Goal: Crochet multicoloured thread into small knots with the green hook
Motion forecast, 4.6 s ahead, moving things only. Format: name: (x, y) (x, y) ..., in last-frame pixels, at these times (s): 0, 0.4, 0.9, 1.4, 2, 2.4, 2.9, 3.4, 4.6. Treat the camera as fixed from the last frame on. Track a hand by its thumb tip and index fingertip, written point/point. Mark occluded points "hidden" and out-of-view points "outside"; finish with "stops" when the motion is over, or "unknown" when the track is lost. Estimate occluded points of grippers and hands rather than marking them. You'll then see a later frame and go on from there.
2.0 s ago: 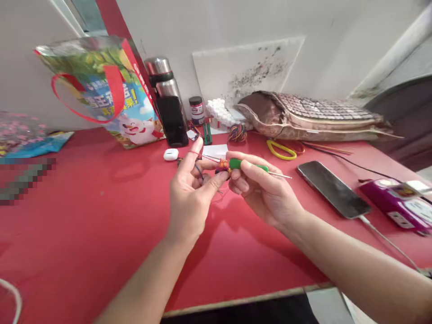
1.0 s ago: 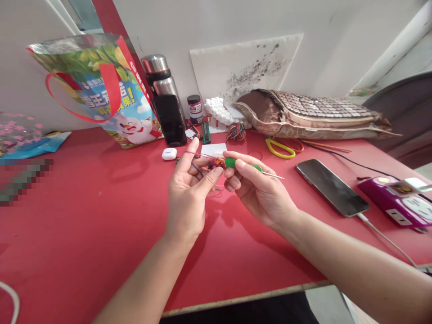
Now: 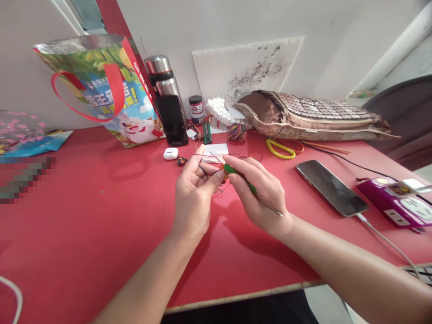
green-handled crochet hook: (240, 177) (240, 168) (248, 166) (247, 172) (256, 167) (260, 169) (253, 168) (253, 169) (265, 166)
multicoloured crochet piece with trailing thread: (222, 173) (220, 175) (225, 178) (230, 181) (230, 175) (232, 182) (235, 180) (233, 183) (228, 185)
left hand: (229, 169)/(209, 142) (224, 170)/(211, 144) (231, 176)/(218, 142) (238, 179)/(224, 145) (230, 175)/(218, 142) (236, 180)/(225, 142) (236, 181)/(225, 142) (235, 180)/(226, 143) (231, 182)/(227, 145)
right hand: (230, 176)/(220, 162) (238, 161)/(227, 159) (245, 147)/(237, 165) (244, 163)/(240, 172) (249, 161)/(236, 164) (252, 162)/(243, 174) (245, 157)/(243, 168) (245, 160)/(241, 170) (255, 160)/(246, 173)

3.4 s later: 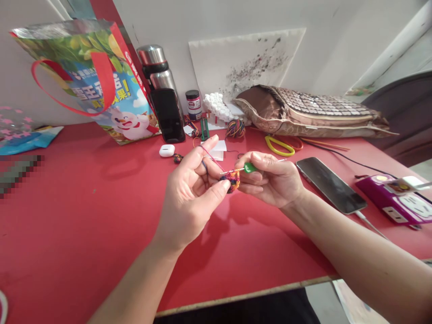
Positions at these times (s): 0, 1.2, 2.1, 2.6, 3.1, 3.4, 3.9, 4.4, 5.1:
green-handled crochet hook: (253, 167) (265, 163) (246, 184) (242, 193) (268, 181) (268, 172) (269, 170) (264, 171) (246, 166)
multicoloured crochet piece with trailing thread: (232, 181) (227, 184) (218, 179) (216, 175) (216, 174) (218, 176) (219, 176) (230, 176) (217, 169)
left hand: (234, 178)/(225, 139) (230, 181)/(225, 141) (220, 175)/(213, 151) (224, 167)/(211, 132) (218, 169)/(215, 134) (219, 173)/(222, 137) (220, 173)/(225, 139) (231, 172)/(230, 159) (224, 166)/(208, 139)
right hand: (245, 158)/(240, 168) (255, 157)/(245, 170) (228, 185)/(217, 179) (225, 185)/(215, 177) (239, 172)/(237, 185) (241, 167)/(247, 182) (242, 165)/(249, 180) (252, 161)/(242, 172) (238, 158)/(227, 161)

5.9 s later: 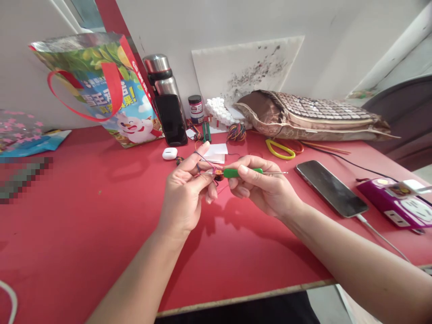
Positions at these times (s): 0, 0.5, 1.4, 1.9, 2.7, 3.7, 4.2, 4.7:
green-handled crochet hook: (243, 172) (243, 169) (242, 178) (247, 169) (261, 164) (246, 166) (245, 165) (246, 176)
multicoloured crochet piece with trailing thread: (217, 174) (219, 170) (221, 175) (214, 174) (212, 178) (222, 171) (219, 168) (225, 170)
left hand: (218, 170)/(212, 141) (224, 168)/(215, 144) (231, 169)/(220, 158) (219, 169)/(212, 148) (216, 176)/(215, 152) (229, 170)/(223, 146) (231, 170)/(218, 148) (235, 170)/(225, 151)
right hand: (238, 168)/(236, 174) (239, 162)/(232, 166) (231, 180)/(221, 168) (242, 162)/(231, 164) (252, 156)/(244, 163) (243, 154)/(231, 160) (242, 156)/(231, 159) (236, 173)/(229, 162)

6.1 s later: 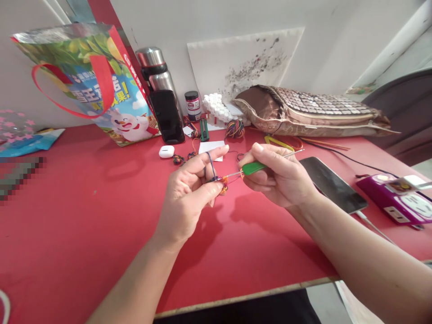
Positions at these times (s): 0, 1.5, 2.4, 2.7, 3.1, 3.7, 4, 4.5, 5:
green-handled crochet hook: (258, 165) (261, 173) (274, 169) (273, 170) (261, 180) (241, 202) (259, 199) (273, 172) (274, 176)
multicoloured crochet piece with trailing thread: (221, 184) (222, 193) (220, 191) (219, 189) (214, 179) (210, 173) (212, 174) (217, 187) (218, 187)
left hand: (224, 182)/(231, 149) (232, 194)/(238, 155) (228, 192)/(235, 150) (226, 190)/(233, 148) (221, 176)/(218, 143) (219, 166)/(217, 138) (216, 170)/(220, 138) (219, 182)/(230, 153) (220, 179)/(226, 152)
right hand: (252, 145)/(244, 166) (251, 167)/(238, 178) (257, 164)/(249, 174) (253, 166)/(246, 174) (241, 178)/(228, 180) (224, 189)/(212, 175) (238, 188)/(219, 183) (250, 169)/(248, 180) (250, 171)/(244, 179)

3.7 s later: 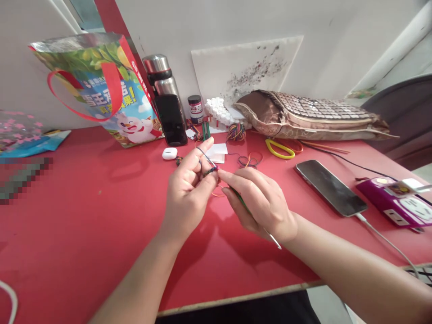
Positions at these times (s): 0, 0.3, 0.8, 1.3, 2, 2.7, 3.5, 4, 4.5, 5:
green-handled crochet hook: (243, 202) (260, 199) (274, 173) (275, 177) (261, 173) (247, 164) (258, 162) (253, 164) (248, 169) (248, 167)
multicoloured crochet piece with trailing thread: (213, 174) (214, 175) (220, 187) (221, 187) (229, 191) (221, 167) (235, 174) (231, 177) (225, 181) (225, 177)
left hand: (221, 168)/(220, 140) (218, 171)/(223, 140) (221, 183)/(233, 154) (223, 179)/(229, 154) (231, 187)/(237, 160) (225, 169)/(214, 145) (220, 179)/(231, 171) (240, 180)/(242, 177) (244, 189)/(243, 176) (224, 182)/(230, 172)
right hand: (227, 189)/(215, 176) (240, 188)/(222, 183) (252, 170)/(250, 181) (252, 172)/(246, 179) (249, 168)/(243, 177) (237, 159)/(227, 159) (250, 160)/(240, 161) (245, 161)/(237, 162) (238, 165)/(228, 170) (238, 162)/(230, 168)

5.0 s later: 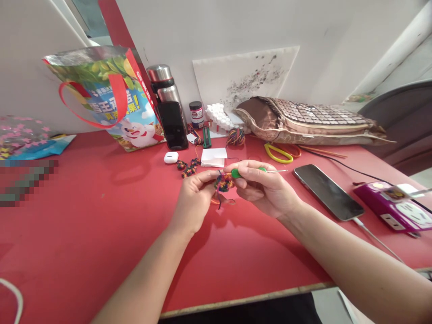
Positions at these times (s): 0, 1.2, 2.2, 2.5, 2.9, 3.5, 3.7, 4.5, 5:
multicoloured crochet piece with trailing thread: (224, 182) (221, 174) (220, 175) (220, 175) (222, 175) (219, 177) (216, 174) stops
left hand: (223, 187)/(230, 177) (224, 174)/(221, 162) (228, 175)/(222, 165) (229, 173)/(224, 172) (230, 177)/(223, 174) (225, 173)/(221, 170) (224, 173)/(222, 162) (223, 174)/(215, 159) (223, 169)/(217, 165)

